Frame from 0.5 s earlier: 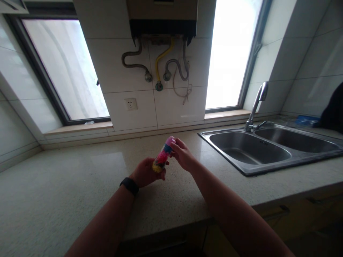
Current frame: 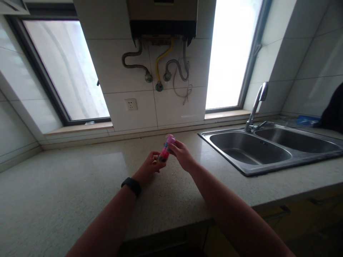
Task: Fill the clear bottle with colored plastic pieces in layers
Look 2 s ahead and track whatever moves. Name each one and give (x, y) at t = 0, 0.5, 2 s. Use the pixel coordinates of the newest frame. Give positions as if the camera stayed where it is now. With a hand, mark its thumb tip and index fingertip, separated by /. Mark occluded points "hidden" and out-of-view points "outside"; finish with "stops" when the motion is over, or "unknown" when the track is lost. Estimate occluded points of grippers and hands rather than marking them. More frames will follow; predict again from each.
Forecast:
clear bottle with colorful pieces and pink cap: (165, 152) (168, 154) (209, 148)
left hand: (166, 164)/(161, 156) (166, 175)/(160, 162) (164, 168)/(162, 168)
right hand: (169, 143)/(167, 141) (172, 144)/(170, 140) (207, 156)/(217, 147)

